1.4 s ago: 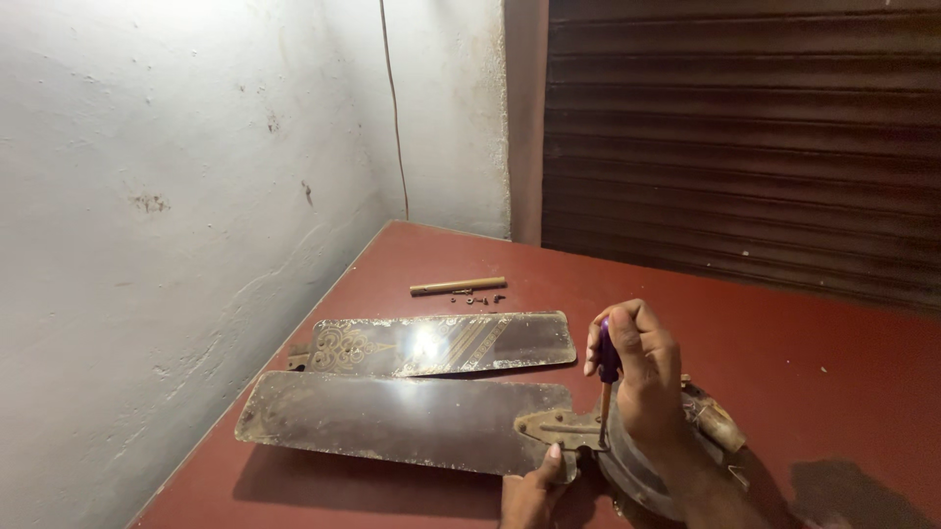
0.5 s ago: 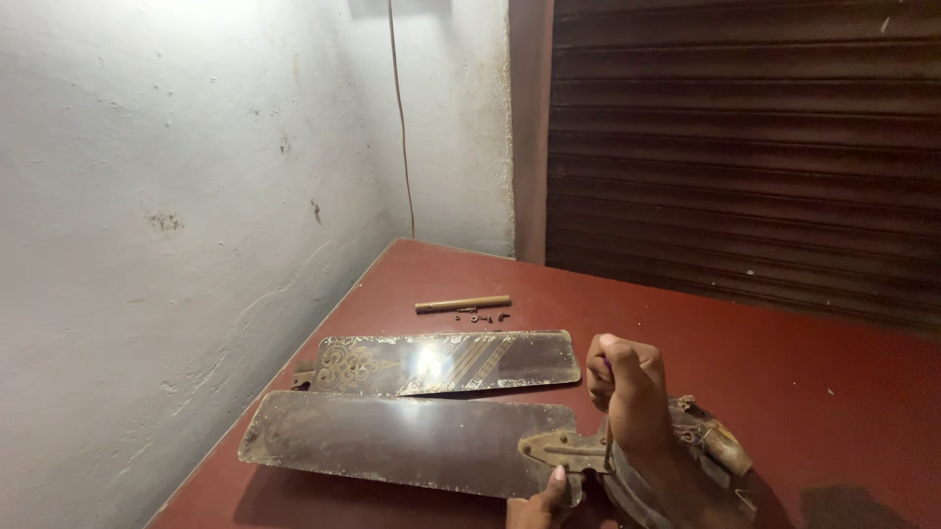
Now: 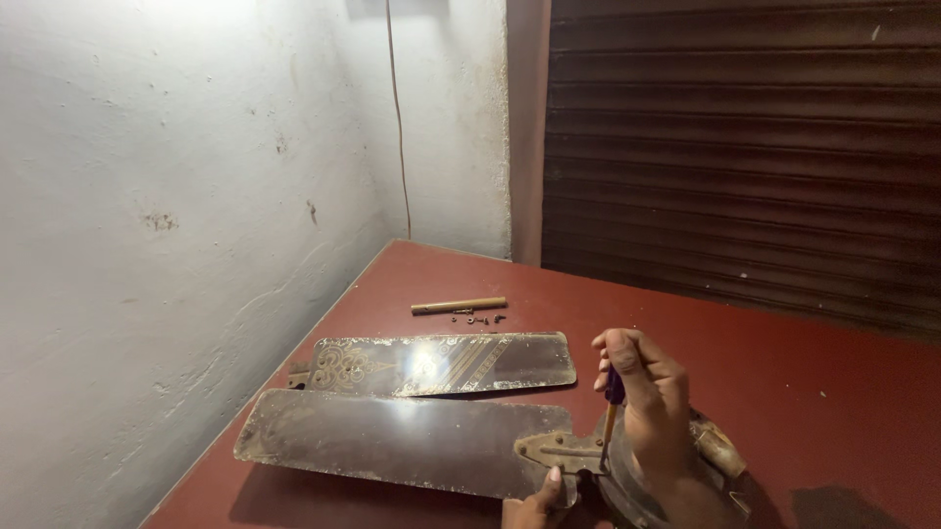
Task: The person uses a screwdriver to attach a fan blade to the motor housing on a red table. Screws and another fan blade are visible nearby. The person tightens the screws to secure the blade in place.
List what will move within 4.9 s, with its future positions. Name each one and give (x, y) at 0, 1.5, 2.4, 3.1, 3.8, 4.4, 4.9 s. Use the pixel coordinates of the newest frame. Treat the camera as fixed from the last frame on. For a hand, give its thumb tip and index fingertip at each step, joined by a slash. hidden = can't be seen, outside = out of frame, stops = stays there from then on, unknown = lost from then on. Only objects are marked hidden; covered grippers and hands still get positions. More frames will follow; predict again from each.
screwdriver with purple handle: (612, 406) (615, 409) (610, 410) (629, 414) (626, 403) (631, 413) (631, 404)
right hand: (622, 340)/(598, 360) (636, 346)/(604, 374) (623, 343)/(607, 360) (652, 344)/(638, 381) (659, 347)/(625, 363) (645, 343)/(647, 386) (669, 342)/(634, 359)

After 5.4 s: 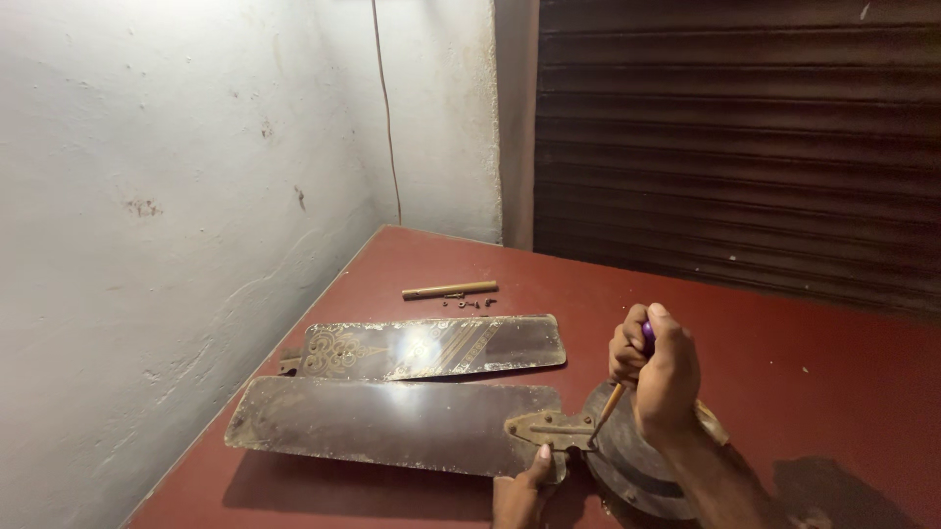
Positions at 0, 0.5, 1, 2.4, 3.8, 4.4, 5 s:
screwdriver with purple handle: (622, 382) (606, 387) (610, 385) (616, 387) (610, 395) (602, 380) (609, 389)
left hand: (544, 451)/(537, 436) (546, 451)/(547, 443) (546, 449)/(543, 436) (545, 448)/(546, 441) (548, 441)/(555, 424) stops
right hand: (659, 311)/(645, 349) (620, 317)/(617, 346) (641, 321)/(610, 345) (652, 317)/(627, 352) (627, 336)/(628, 373) (625, 313)/(597, 330) (623, 318)/(628, 358)

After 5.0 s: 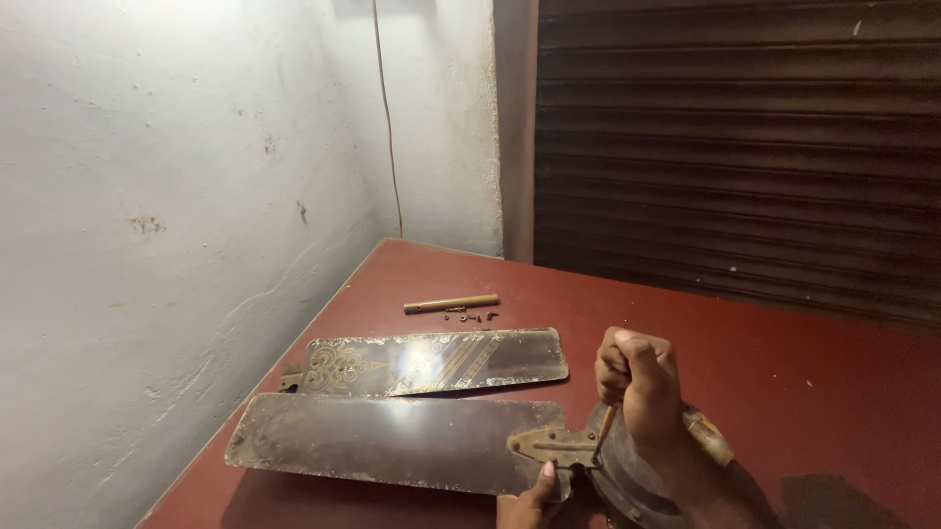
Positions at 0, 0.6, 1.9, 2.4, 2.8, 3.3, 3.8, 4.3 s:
left hand: (552, 467)/(553, 443) (552, 460)/(553, 436) (548, 463)/(551, 443) (555, 467)/(554, 446) (554, 467)/(548, 449) (548, 468)/(548, 461) (551, 467)/(561, 481) (548, 467)/(552, 464)
right hand: (624, 333)/(630, 373) (655, 337)/(614, 353) (666, 347)/(639, 365) (629, 331)/(611, 340) (649, 328)/(613, 347) (617, 325)/(623, 376) (617, 334)/(608, 348) (627, 349)/(612, 353)

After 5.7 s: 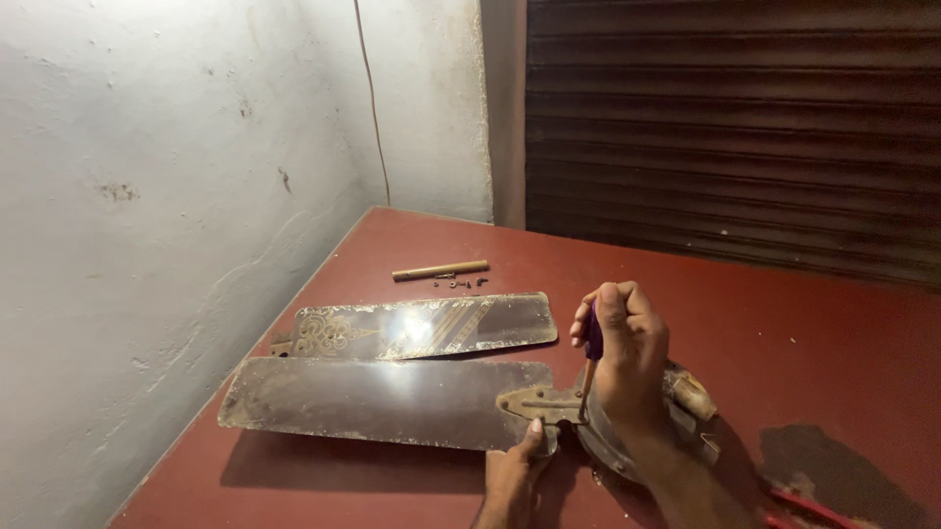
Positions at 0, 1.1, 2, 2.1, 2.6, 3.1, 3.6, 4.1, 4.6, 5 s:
screwdriver with purple handle: (591, 360) (602, 358) (592, 358) (599, 357) (614, 347) (606, 362) (615, 348) (604, 365) (606, 376) (610, 382)
right hand: (612, 289)/(589, 314) (617, 290)/(593, 315) (577, 301)/(595, 346) (580, 300)/(595, 342) (632, 278)/(597, 308) (597, 286)/(603, 332) (624, 269)/(616, 297) (629, 287)/(596, 312) (622, 296)/(628, 340) (621, 303)/(611, 324)

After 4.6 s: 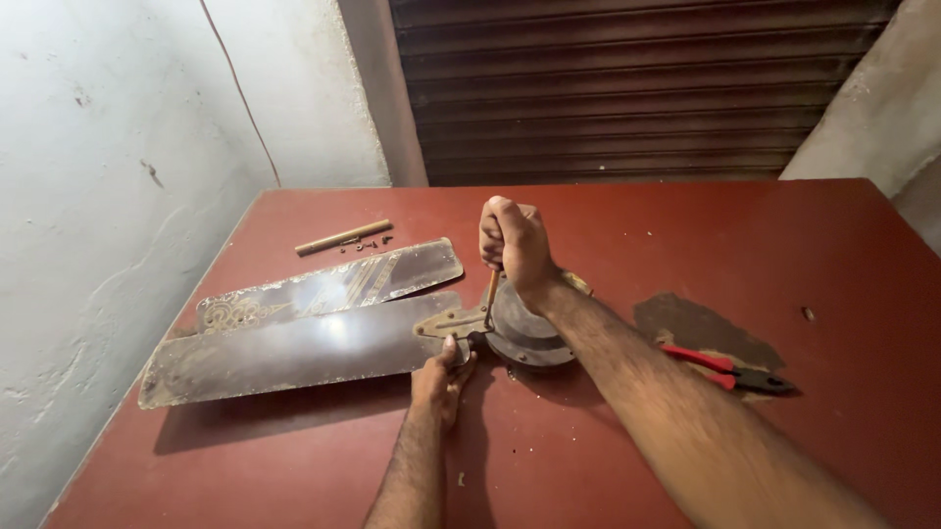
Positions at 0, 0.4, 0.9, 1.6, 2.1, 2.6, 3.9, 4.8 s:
right hand: (497, 199)/(508, 237) (493, 200)/(492, 224) (512, 188)/(493, 222) (492, 194)/(505, 237) (485, 195)/(479, 222) (505, 188)/(515, 224) (507, 227)/(512, 235) (498, 241)/(511, 239)

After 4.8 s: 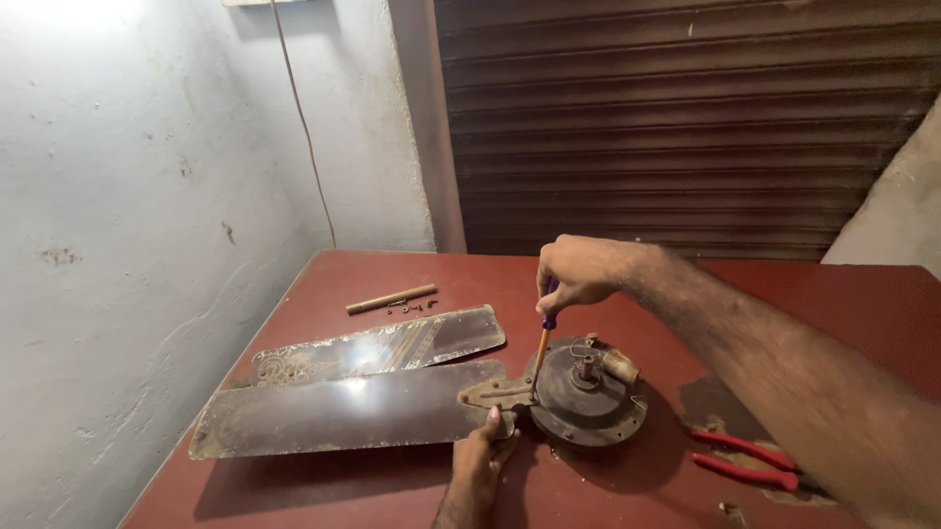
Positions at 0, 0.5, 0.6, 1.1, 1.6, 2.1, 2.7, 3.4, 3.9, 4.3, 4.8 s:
screwdriver with purple handle: (545, 332) (545, 333) (542, 335) (534, 340) (543, 338) (533, 337) (538, 337) (541, 340) (539, 339) (541, 340) (526, 353)
right hand: (544, 313)/(555, 311) (547, 324)/(558, 325) (546, 328)/(554, 326) (546, 335)/(544, 333) (543, 331)/(560, 326) (537, 332)/(550, 326) (534, 323)/(551, 327) (545, 337)/(566, 322) (524, 334)/(561, 324) (538, 336)/(562, 320) (522, 331)/(517, 336)

